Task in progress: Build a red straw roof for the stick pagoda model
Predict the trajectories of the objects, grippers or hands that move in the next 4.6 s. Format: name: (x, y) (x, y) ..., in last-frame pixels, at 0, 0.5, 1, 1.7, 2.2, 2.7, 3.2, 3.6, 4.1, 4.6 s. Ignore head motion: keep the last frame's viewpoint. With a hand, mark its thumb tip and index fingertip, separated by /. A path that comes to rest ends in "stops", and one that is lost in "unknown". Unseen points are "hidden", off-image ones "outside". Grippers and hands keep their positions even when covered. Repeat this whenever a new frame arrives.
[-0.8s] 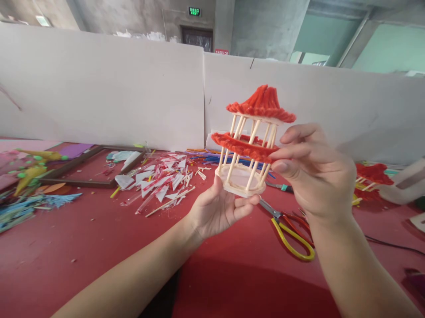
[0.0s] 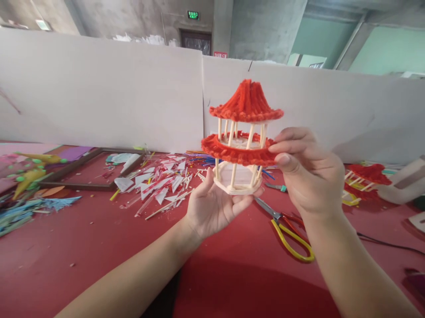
two-tier stick pagoda with red roofs and pale base: (242, 141) (239, 141) (244, 143) (232, 159) (220, 154) (203, 153) (226, 171) (238, 219) stops
left hand: (216, 166)/(251, 169) (215, 161)/(240, 163) (224, 168)/(247, 167) (222, 186)/(234, 165) (214, 184)/(225, 166) (204, 178)/(206, 163) (220, 204)/(227, 187) (211, 228)/(213, 203) (233, 255)/(227, 198) (235, 261)/(232, 200)
right hand: (273, 157)/(273, 151) (286, 137)/(279, 140) (270, 150)/(266, 146) (287, 135)/(282, 149) (285, 133)/(293, 147) (231, 172)/(233, 164) (234, 196)/(235, 186) (244, 244)/(245, 232) (262, 235)/(258, 208) (239, 257)/(237, 209)

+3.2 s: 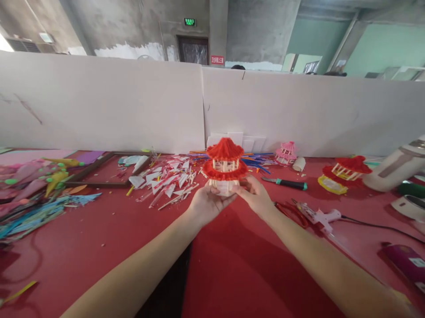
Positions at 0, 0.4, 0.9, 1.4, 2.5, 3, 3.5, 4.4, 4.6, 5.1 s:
two-tier stick pagoda with red roofs and pale base: (225, 166) (236, 207) stops
left hand: (221, 193)/(226, 180) (214, 214)/(215, 194) (232, 231)/(226, 188) (234, 237)/(230, 190) (234, 230)/(221, 183) (240, 249)/(226, 184) (239, 240)/(223, 184) (233, 225)/(224, 188) (234, 229)/(224, 188) (234, 231)/(226, 189)
right hand: (232, 186)/(234, 179) (242, 226)/(243, 218) (257, 217)/(253, 196) (238, 234)/(236, 198) (244, 226)/(243, 187) (237, 240)/(229, 200) (243, 231)/(236, 183) (233, 228)/(234, 192) (233, 237)/(232, 193) (234, 237)/(232, 195)

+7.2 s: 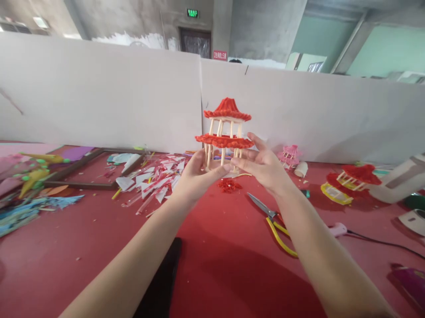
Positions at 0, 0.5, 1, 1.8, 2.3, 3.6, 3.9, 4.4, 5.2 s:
two-tier stick pagoda with red roofs and pale base: (225, 138) (229, 148) (233, 149) (234, 148) (233, 150) (232, 147) (230, 146) (228, 145) (228, 134)
left hand: (234, 165)/(225, 153) (235, 174)/(226, 159) (240, 181)/(230, 163) (242, 180)/(231, 161) (238, 176)/(236, 161) (242, 177)/(227, 158) (244, 176)/(227, 159) (239, 171)/(230, 160) (224, 159)/(223, 150)
right hand: (233, 158)/(245, 132) (242, 160)/(239, 152) (243, 162)/(243, 162) (245, 160)/(249, 168) (269, 143)/(250, 144) (245, 161)/(242, 159) (242, 160)/(239, 168) (269, 147)/(259, 137) (239, 152)/(234, 154)

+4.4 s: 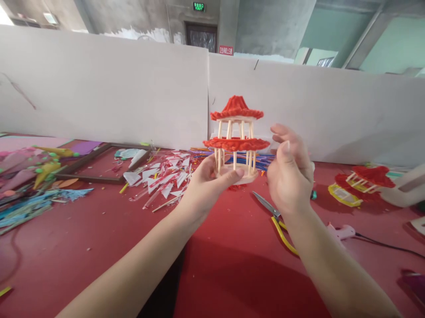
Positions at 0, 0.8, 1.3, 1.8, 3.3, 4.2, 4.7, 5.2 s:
two-tier stick pagoda with red roofs and pale base: (236, 141) (237, 131) (242, 142) (241, 143) (236, 140) (242, 137) (240, 138) (236, 141)
left hand: (247, 168)/(237, 157) (232, 156)/(231, 147) (221, 155)/(215, 136) (220, 156)/(223, 156) (227, 178)/(230, 125) (249, 199)/(247, 141) (248, 197)/(250, 146) (257, 201)/(245, 138)
right hand: (280, 144)/(270, 134) (247, 150)/(242, 151) (248, 157)/(235, 159) (245, 159)/(233, 161) (245, 153)/(238, 157) (252, 152)/(243, 153) (251, 150)/(242, 155) (252, 150)/(244, 158)

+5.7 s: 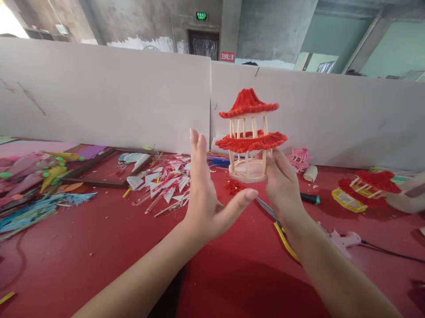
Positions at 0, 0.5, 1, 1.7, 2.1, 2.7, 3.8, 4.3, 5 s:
two-tier stick pagoda with red roofs and pale base: (250, 138) (240, 144) (259, 157) (264, 163) (265, 159) (258, 153) (269, 160) (271, 162) (270, 158)
left hand: (255, 196)/(211, 136) (254, 184)/(232, 167) (249, 181)/(243, 175) (251, 183)/(247, 180) (238, 174)/(254, 193) (231, 165)/(248, 170) (253, 179)/(252, 192) (265, 191)/(256, 190) (245, 181)/(250, 176)
right hand: (263, 152)/(255, 153) (249, 164)/(239, 169) (312, 173)/(283, 133) (273, 188)/(250, 157) (287, 183)/(261, 147) (276, 183)/(271, 136) (271, 207)/(264, 147) (293, 211)/(266, 144) (304, 220)/(275, 150)

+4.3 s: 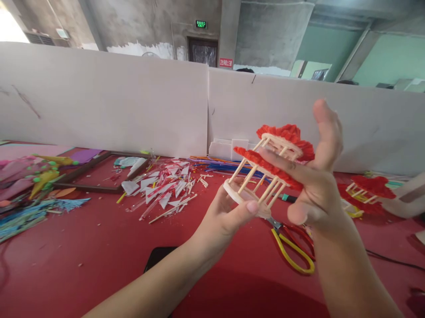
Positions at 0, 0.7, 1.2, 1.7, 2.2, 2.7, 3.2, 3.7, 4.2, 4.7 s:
two-tier stick pagoda with red roofs and pale base: (267, 170) (266, 166) (268, 165) (262, 160) (270, 170) (265, 163) (257, 159) (262, 172) stops
left hand: (261, 199)/(253, 197) (241, 189)/(247, 183) (232, 180)/(257, 192) (222, 172)/(257, 187) (232, 180)/(255, 191) (222, 167)/(262, 186) (238, 181)/(252, 185) (243, 191)/(255, 198) (226, 183)/(260, 197) (223, 178)/(269, 199)
right hand: (289, 221)/(262, 152) (300, 231)/(271, 158) (294, 217)/(273, 150) (282, 217)/(267, 163) (276, 225)/(263, 169) (277, 177)/(272, 158) (266, 187)/(268, 145) (247, 201)/(245, 171) (252, 205)/(249, 172) (289, 206)/(268, 166)

